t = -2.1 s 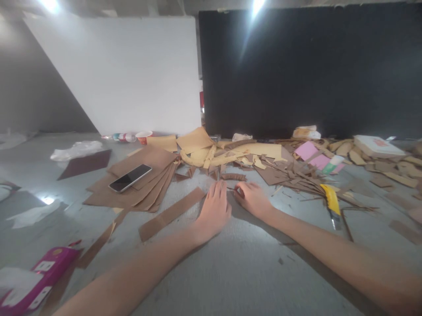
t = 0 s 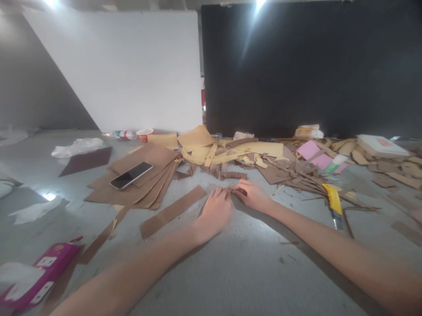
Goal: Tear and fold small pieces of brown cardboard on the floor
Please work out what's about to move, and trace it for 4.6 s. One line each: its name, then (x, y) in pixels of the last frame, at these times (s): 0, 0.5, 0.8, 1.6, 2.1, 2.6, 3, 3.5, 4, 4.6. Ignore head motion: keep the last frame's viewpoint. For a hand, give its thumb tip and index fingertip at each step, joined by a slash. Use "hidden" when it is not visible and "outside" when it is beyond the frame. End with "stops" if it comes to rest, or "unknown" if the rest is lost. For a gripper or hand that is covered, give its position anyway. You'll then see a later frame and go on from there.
left hand: (228, 203)/(232, 194) (228, 203)/(234, 195) (229, 203)/(233, 193) (229, 203)/(234, 194) (229, 202)/(232, 192) (228, 202)/(234, 195) (227, 201)/(233, 192) (227, 201)/(233, 197) (229, 193)/(231, 195) (229, 192)/(231, 198)
right hand: (233, 191)/(235, 195) (234, 189)/(239, 194) (233, 189)/(240, 194) (234, 192)/(240, 202) (234, 198)/(243, 209) (239, 186)/(237, 193) (231, 196)/(235, 194) (231, 199)/(235, 198) (236, 187)/(236, 190) (233, 191)/(237, 194)

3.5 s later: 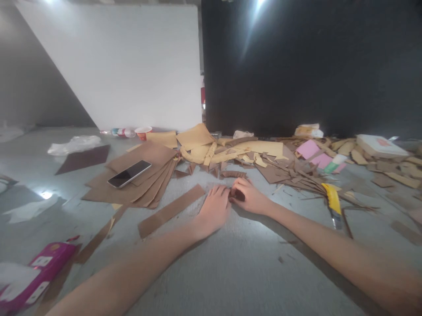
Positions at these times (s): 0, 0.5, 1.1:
left hand: (227, 200)/(233, 196) (229, 192)/(230, 194) (228, 191)/(230, 197)
right hand: (230, 198)/(235, 197) (235, 186)/(235, 189) (232, 190)/(236, 193)

